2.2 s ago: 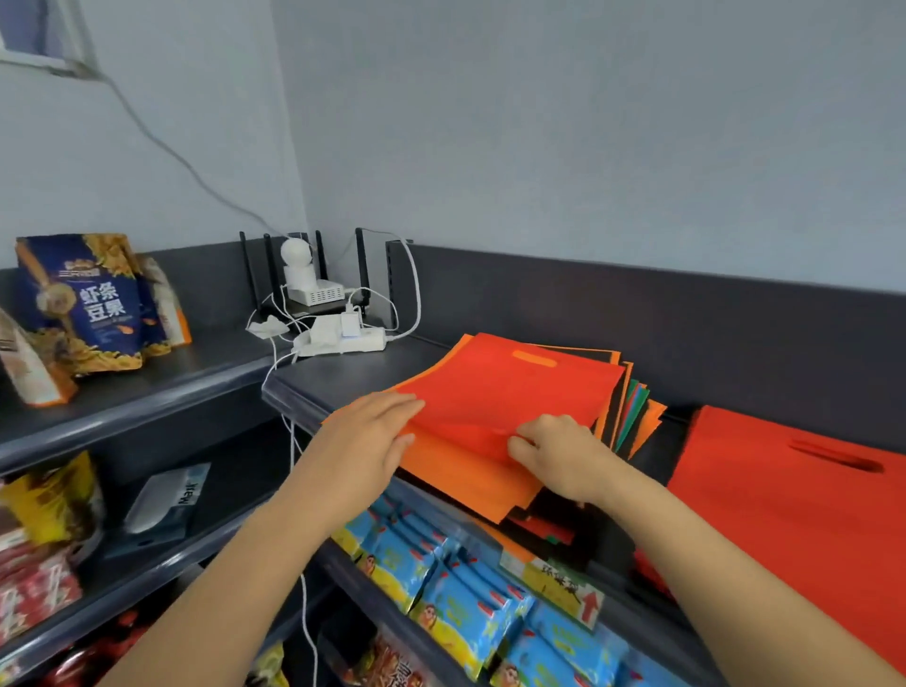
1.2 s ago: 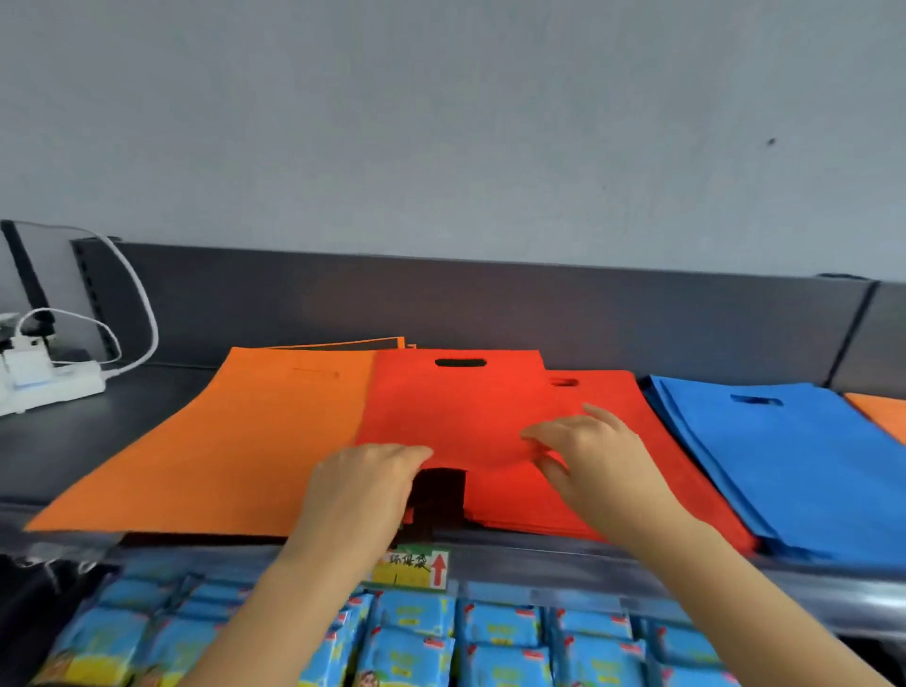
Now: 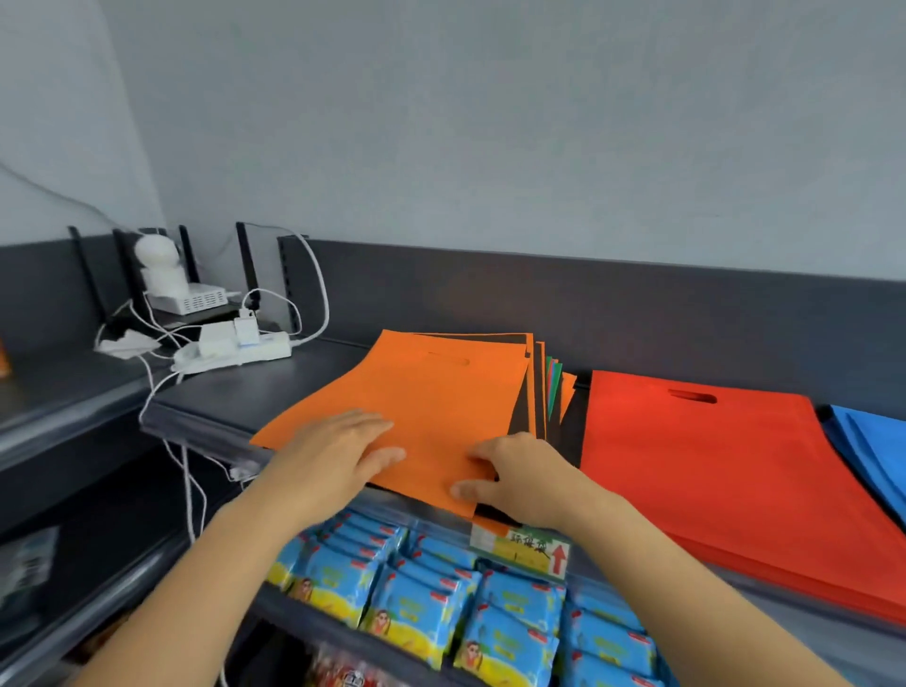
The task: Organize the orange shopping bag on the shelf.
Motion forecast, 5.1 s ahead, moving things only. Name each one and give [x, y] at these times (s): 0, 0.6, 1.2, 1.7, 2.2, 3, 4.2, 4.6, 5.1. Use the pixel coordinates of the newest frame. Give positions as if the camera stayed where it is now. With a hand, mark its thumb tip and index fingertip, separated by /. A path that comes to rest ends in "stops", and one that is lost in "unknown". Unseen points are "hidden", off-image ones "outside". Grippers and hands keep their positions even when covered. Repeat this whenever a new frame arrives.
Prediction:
bunch of orange shopping bags: [422, 404] [421, 401] [410, 390] [420, 394] [476, 398] outside outside stops
left hand: [413, 458]/[398, 414] [380, 399]/[348, 430] [368, 387]/[347, 426] [373, 438]/[394, 425] [361, 463]/[402, 431] outside outside outside outside
right hand: [448, 483]/[472, 464] [526, 400]/[508, 409] [486, 410]/[480, 410] [503, 384]/[506, 413] [555, 434]/[549, 426] outside outside outside outside

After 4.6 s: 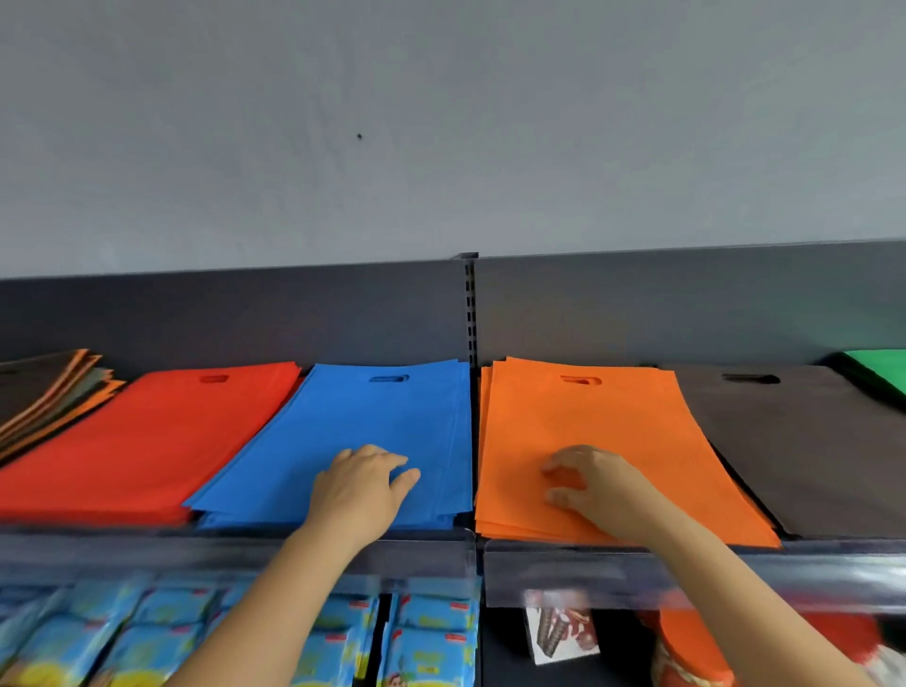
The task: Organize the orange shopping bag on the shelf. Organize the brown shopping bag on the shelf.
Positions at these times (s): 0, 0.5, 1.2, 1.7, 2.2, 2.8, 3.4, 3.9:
bunch of brown shopping bags: [28, 385] [28, 385] [28, 385] outside outside outside outside [18, 401]
left hand: [416, 463]/[406, 450] [132, 519]/[163, 484] outside outside outside outside outside outside
right hand: [542, 493]/[538, 463] [271, 475]/[274, 445] outside outside outside outside outside outside

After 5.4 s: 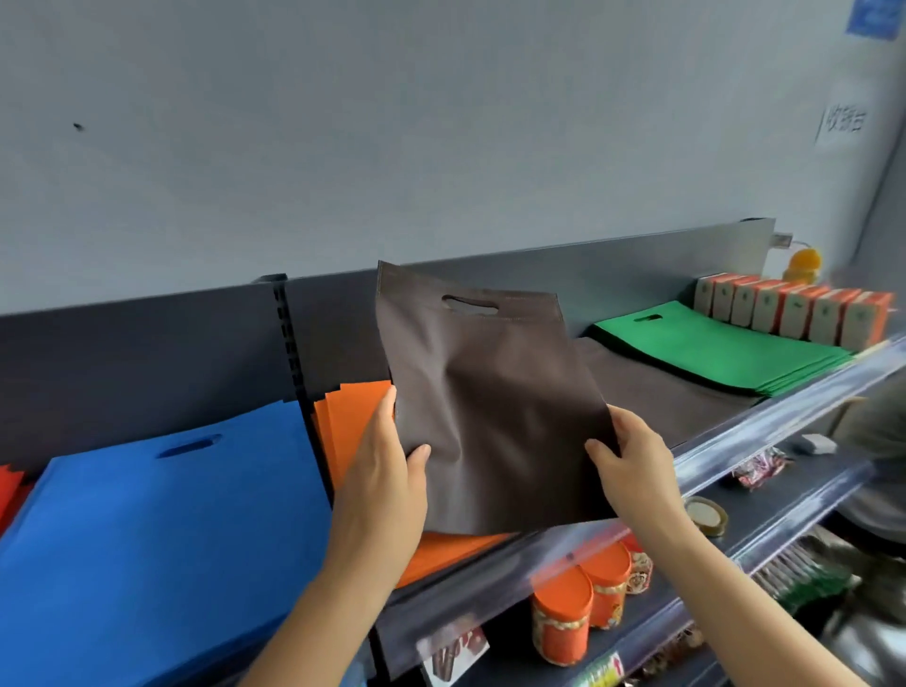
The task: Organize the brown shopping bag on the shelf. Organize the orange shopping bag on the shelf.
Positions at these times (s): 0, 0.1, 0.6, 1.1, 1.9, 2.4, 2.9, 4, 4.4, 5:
bunch of brown shopping bags: [493, 408] [514, 405] [617, 400] [607, 398] stops
left hand: [427, 436]/[392, 375] [456, 423]/[423, 364] [598, 409]/[562, 375] [609, 427]/[581, 413] outside unknown
right hand: [594, 443]/[589, 405] [612, 432]/[605, 397] [702, 386]/[693, 360] [688, 389]/[664, 374] outside outside unknown

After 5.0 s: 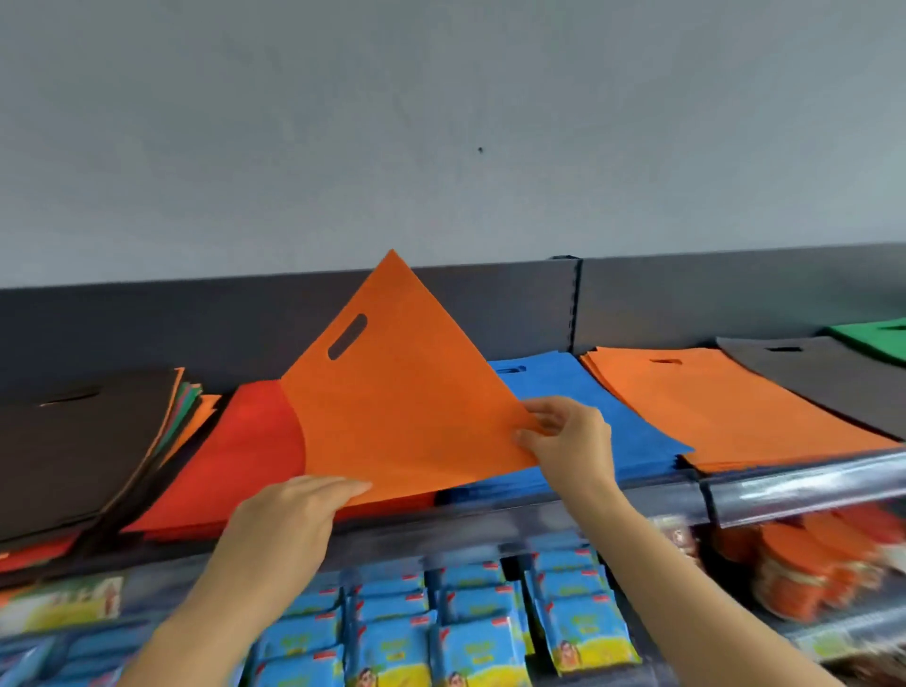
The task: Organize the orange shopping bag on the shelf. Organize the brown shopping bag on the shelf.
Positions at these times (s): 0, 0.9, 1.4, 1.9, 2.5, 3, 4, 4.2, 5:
orange shopping bag: [401, 397] [728, 388] [703, 407] stops
bunch of brown shopping bags: [71, 453] [71, 453] [71, 453] [71, 453] [71, 453] [133, 440] [175, 412] [239, 389] [660, 379]
left hand: [312, 542]/[371, 498] [719, 437]/[739, 428] [750, 439]/[746, 423] [400, 497]/[395, 494] outside outside outside [2, 473]/[13, 429] [625, 437]/[618, 375]
right hand: [524, 435]/[517, 406] [854, 410]/[860, 375] [777, 438]/[761, 440] [520, 431]/[510, 407] [49, 514]/[72, 470] [70, 482]/[91, 502] [186, 465]/[151, 438] [285, 451]/[258, 423] [815, 453]/[801, 424]

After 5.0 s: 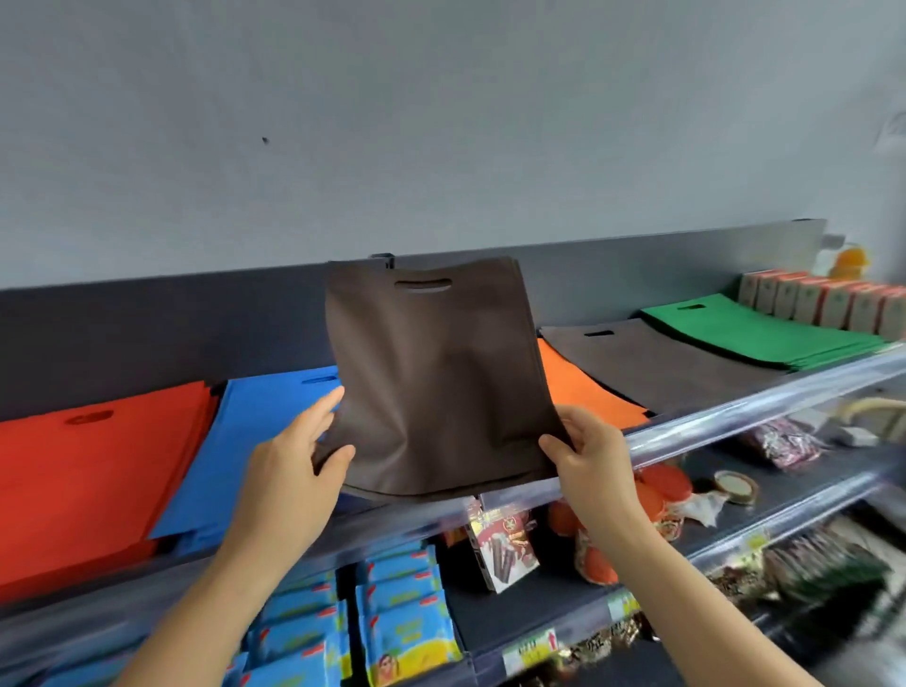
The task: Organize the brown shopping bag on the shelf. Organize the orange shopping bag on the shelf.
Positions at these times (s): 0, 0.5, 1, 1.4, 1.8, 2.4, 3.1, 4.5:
bunch of brown shopping bags: [436, 380] [556, 332] [633, 336] [653, 362] stops
left hand: [350, 453]/[344, 386] [511, 361]/[502, 311] [607, 358]/[594, 317] [657, 385]/[626, 377] [651, 385]/[633, 372] [84, 677]/[28, 620] outside outside
right hand: [545, 442]/[530, 416] [645, 373]/[629, 347] [728, 359]/[715, 331] [753, 364]/[728, 345] [674, 361]/[654, 345] [320, 458]/[295, 427] outside outside

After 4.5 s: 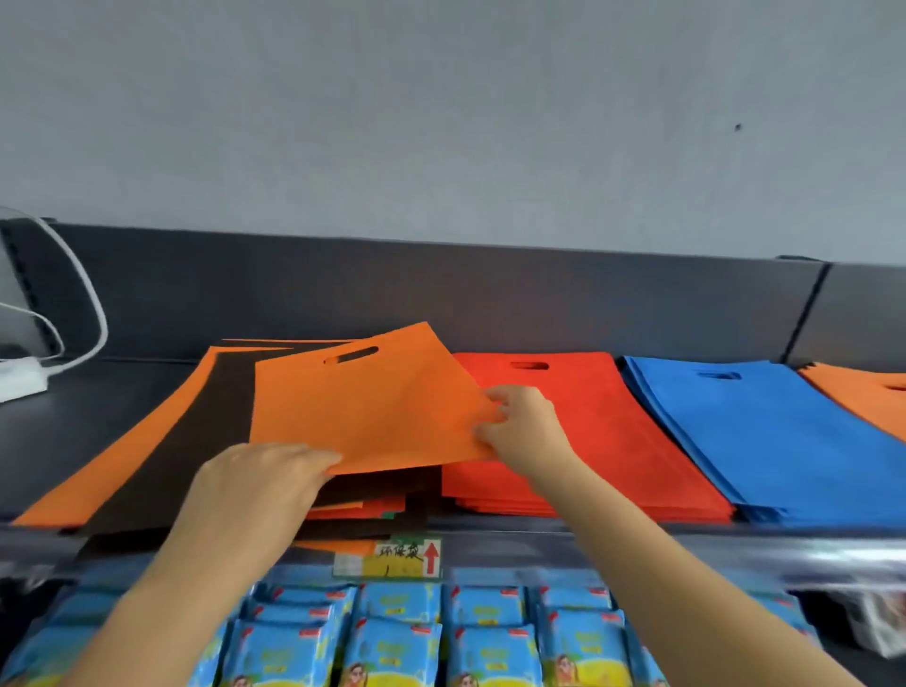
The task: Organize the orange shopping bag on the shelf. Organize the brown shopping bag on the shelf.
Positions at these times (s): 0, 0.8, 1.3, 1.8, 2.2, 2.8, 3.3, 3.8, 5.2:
orange shopping bag: [371, 404] [790, 412] outside outside stops
brown shopping bag: [205, 432] [205, 432] [205, 432] [205, 432] [205, 432] [205, 432] [293, 429] [308, 417] outside
left hand: [310, 503]/[334, 483] [752, 524]/[802, 509] outside outside outside [465, 488]/[444, 475] [274, 522]/[256, 464] [246, 494]/[253, 474] outside
right hand: [485, 432]/[477, 407] outside outside outside outside [588, 482]/[567, 456] [372, 483]/[375, 464] [383, 393]/[408, 405] outside

